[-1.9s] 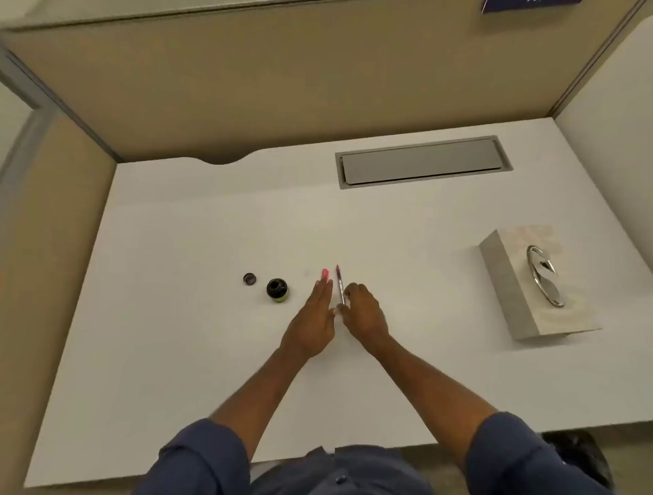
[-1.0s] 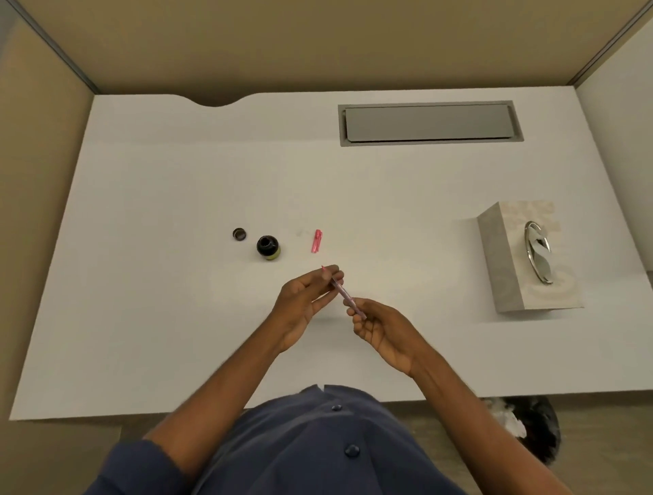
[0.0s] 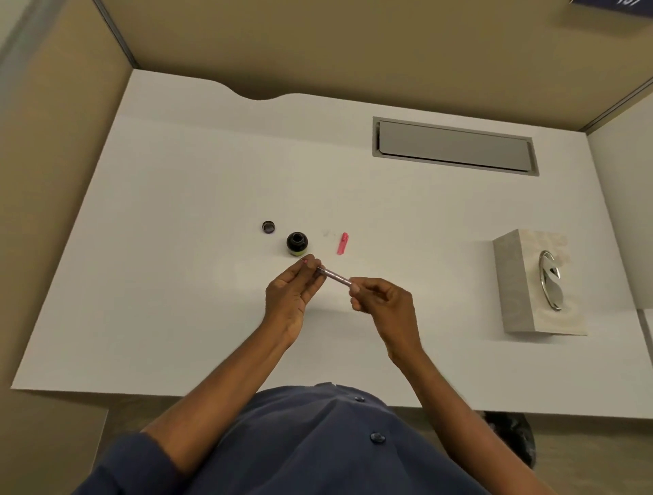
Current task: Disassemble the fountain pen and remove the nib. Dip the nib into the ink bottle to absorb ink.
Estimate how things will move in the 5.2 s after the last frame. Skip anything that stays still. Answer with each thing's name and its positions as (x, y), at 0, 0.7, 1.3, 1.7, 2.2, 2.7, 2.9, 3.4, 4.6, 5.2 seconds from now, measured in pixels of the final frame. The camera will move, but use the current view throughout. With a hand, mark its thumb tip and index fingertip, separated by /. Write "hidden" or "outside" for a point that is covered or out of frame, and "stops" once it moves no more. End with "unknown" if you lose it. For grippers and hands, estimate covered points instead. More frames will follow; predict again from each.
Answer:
fountain pen nib section with red-ended converter: (319, 268) (309, 271) (308, 270) (311, 268) (310, 270) (306, 268) (301, 270) (300, 272) (323, 267) (319, 242)
silver pen barrel: (342, 280) (337, 282) (335, 281) (341, 280) (344, 281) (373, 271) (362, 269) (363, 254) (365, 260) (365, 260)
left hand: (312, 265)/(314, 261) (304, 270)/(305, 264) (304, 270)/(304, 264) (307, 267)/(307, 261) (302, 270)/(301, 263) (283, 264)/(283, 260) (278, 264)/(280, 262) (279, 265)/(281, 263) (304, 259)/(305, 258) (290, 249)/(283, 243)
right hand: (355, 286)/(354, 280) (345, 291)/(343, 283) (346, 286)/(346, 279) (358, 274)/(350, 279) (357, 285)/(355, 279) (381, 274)/(383, 271) (371, 269)/(374, 263) (364, 254)/(367, 243) (337, 280)/(339, 274) (339, 244)/(340, 246)

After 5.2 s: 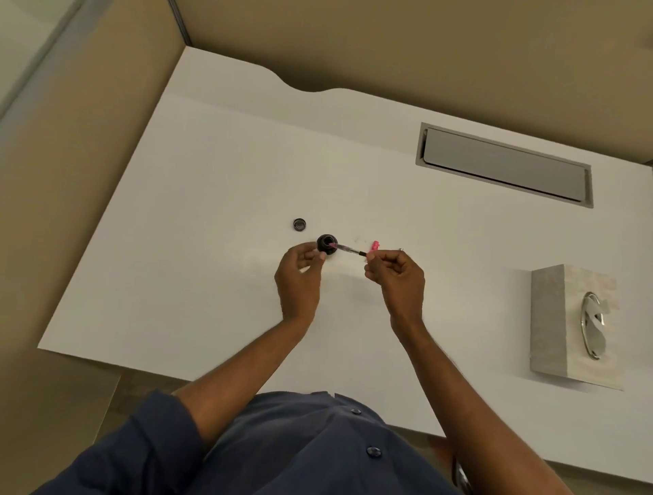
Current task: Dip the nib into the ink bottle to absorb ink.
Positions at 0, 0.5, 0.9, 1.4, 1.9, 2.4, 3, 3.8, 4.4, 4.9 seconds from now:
fountain pen nib section with red-ended converter: (353, 251) (343, 239) (335, 236) (333, 233) (335, 232) (331, 231) (330, 231) (325, 230) (324, 230) (331, 230)
left hand: (322, 254)/(316, 247) (335, 247)/(331, 213) (332, 242)/(323, 206) (335, 241)/(322, 202) (333, 240)/(320, 202) (330, 237)/(311, 198) stops
right hand: (373, 256)/(374, 258) (352, 236)/(354, 240) (343, 231)/(342, 233) (340, 227)/(341, 227) (338, 221)/(346, 227) (342, 222)/(339, 227) (338, 223)/(343, 224) (332, 221)/(338, 224) (324, 217)/(344, 222) (336, 214)/(352, 225)

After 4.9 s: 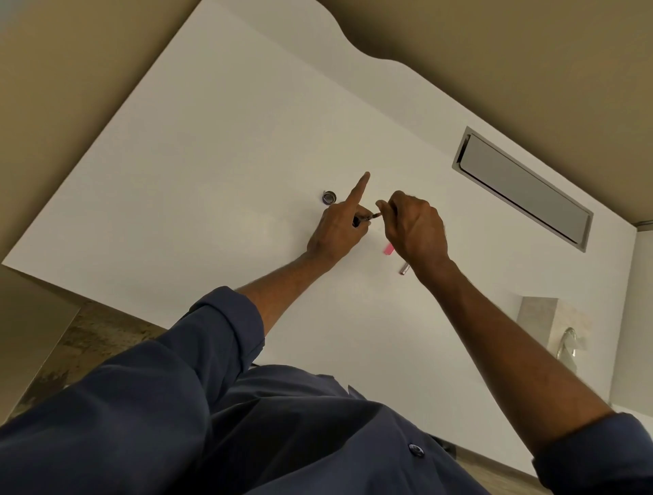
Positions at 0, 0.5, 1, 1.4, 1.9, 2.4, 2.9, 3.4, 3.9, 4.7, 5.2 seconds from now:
fountain pen nib section with red-ended converter: (373, 215) (371, 214) (369, 216) (373, 215) (375, 216) (371, 216) (378, 217) (375, 218) (373, 221) (386, 231) (391, 248)
left hand: (367, 223)/(363, 174) (365, 222)/(362, 173) (366, 222)/(361, 174) (367, 222)/(364, 173) (368, 222)/(365, 173) (370, 221)/(368, 172) (371, 222)/(371, 173) (371, 222)/(371, 174) (370, 225)/(372, 177) (333, 236)/(326, 208) (376, 248)/(375, 248)
right hand: (386, 201)/(397, 216) (388, 209)/(388, 211) (379, 207)/(387, 211) (385, 203)/(396, 217) (387, 206)/(392, 215) (385, 203)/(396, 217) (391, 205)/(401, 225) (389, 213)/(390, 217) (381, 218)/(389, 220) (398, 238)/(400, 239) (394, 275)/(396, 271)

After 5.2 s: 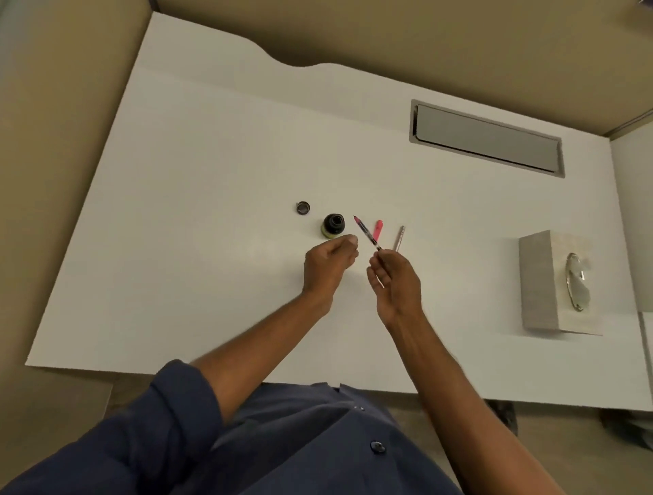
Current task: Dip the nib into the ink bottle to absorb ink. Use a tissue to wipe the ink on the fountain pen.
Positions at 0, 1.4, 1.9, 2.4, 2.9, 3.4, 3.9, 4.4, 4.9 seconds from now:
fountain pen nib section with red-ended converter: (369, 235) (497, 285) (499, 289) (492, 290) (487, 290) (484, 290) (490, 293) (488, 291) (483, 289)
white tissue: (580, 278) (605, 282) (629, 282) (630, 279) (627, 278) (630, 284) outside outside (633, 305)
left hand: (355, 240)/(355, 240) (511, 284)/(498, 270) (513, 288)/(500, 273) (507, 287)/(492, 273) (502, 287)/(487, 274) (498, 287)/(484, 274) (504, 290)/(492, 277) (501, 288)/(489, 275) (497, 286)/(484, 273)
right hand: (380, 259)/(381, 254) (590, 288)/(589, 282) (633, 279)/(635, 278) (615, 283)/(620, 295) (629, 273)/(611, 276) (627, 276)/(616, 273) outside/(647, 279) outside (618, 302)/(624, 307)

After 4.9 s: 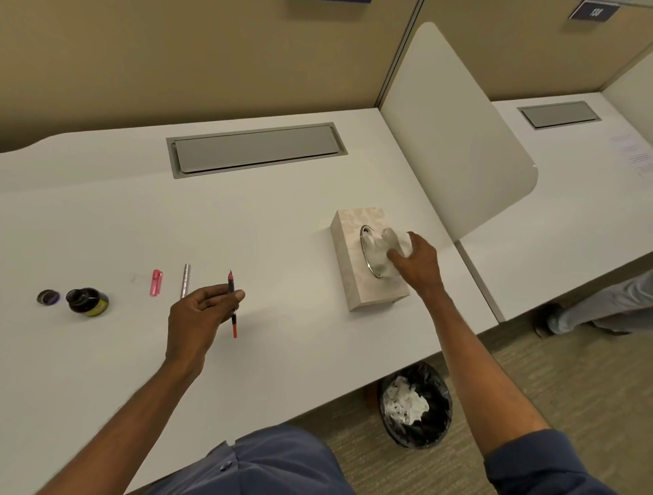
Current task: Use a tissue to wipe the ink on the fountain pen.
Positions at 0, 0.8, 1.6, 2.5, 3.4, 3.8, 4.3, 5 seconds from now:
fountain pen nib section with red-ended converter: (233, 303) (229, 304) (237, 295) (212, 292) (217, 289) (229, 299) (222, 293) (211, 302)
white tissue: (389, 250) (388, 260) (363, 225) (267, 268) (259, 273) (246, 278) (236, 282) (233, 287)
left hand: (241, 295)/(232, 286) (237, 294)/(228, 286) (245, 287)/(236, 278) (221, 280)/(214, 271) (225, 279)/(218, 267) (237, 290)/(233, 277) (228, 299)/(224, 288) (231, 303)/(228, 297)
right hand: (389, 250)/(399, 252) (393, 257)/(393, 248) (387, 193)/(358, 199) (276, 262)/(268, 258) (260, 266)/(260, 251) (240, 274)/(249, 249) (250, 272)/(232, 266) (235, 285)/(233, 277)

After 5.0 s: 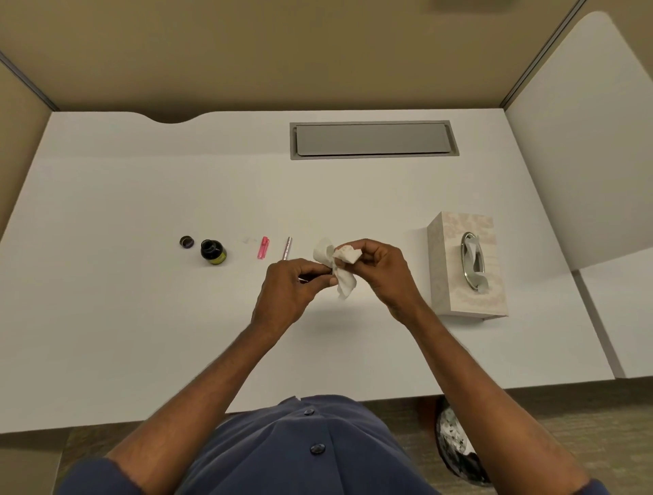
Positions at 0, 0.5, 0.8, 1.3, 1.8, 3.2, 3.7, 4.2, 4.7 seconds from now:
fountain pen nib section with red-ended converter: (317, 274) (305, 271) (305, 268) (295, 266) (291, 265) (289, 262) (254, 254) (239, 257) (246, 244)
white tissue: (339, 264) (366, 237) (322, 254) (315, 261) (312, 265) (324, 247) (276, 266) (259, 275) (261, 276)
left hand: (335, 278)/(332, 272) (318, 274)/(314, 264) (312, 274)/(309, 263) (307, 269)/(306, 260) (299, 269)/(297, 260) (289, 260)/(294, 266) (254, 237)/(262, 239) (233, 240)/(246, 241) (240, 228)/(252, 230)
right hand: (342, 263)/(340, 255) (365, 231)/(373, 224) (335, 257)/(327, 246) (320, 262)/(322, 253) (315, 257)/(328, 248) (331, 240)/(325, 238) (285, 273)/(282, 258) (264, 273)/(261, 277) (262, 265)/(256, 261)

